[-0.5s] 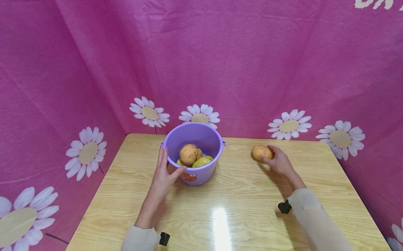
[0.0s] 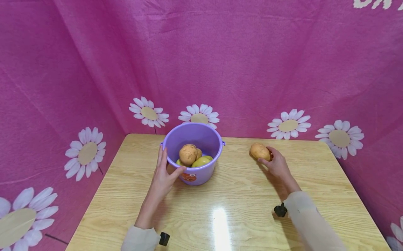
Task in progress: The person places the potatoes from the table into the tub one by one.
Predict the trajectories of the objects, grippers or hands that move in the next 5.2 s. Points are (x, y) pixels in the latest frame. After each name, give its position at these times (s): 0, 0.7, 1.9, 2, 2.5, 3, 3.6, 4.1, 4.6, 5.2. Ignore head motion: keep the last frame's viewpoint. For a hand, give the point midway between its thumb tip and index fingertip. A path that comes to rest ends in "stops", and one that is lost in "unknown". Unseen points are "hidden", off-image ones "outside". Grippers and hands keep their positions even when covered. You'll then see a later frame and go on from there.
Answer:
oval tan potato: (260, 152) (260, 152) (270, 144) (270, 143) (275, 132) (278, 126) (270, 127) (250, 126) (230, 125) (211, 129)
right hand: (262, 152) (262, 152) (270, 144) (270, 143) (275, 133) (278, 126) (270, 127) (251, 126) (231, 127) (213, 129)

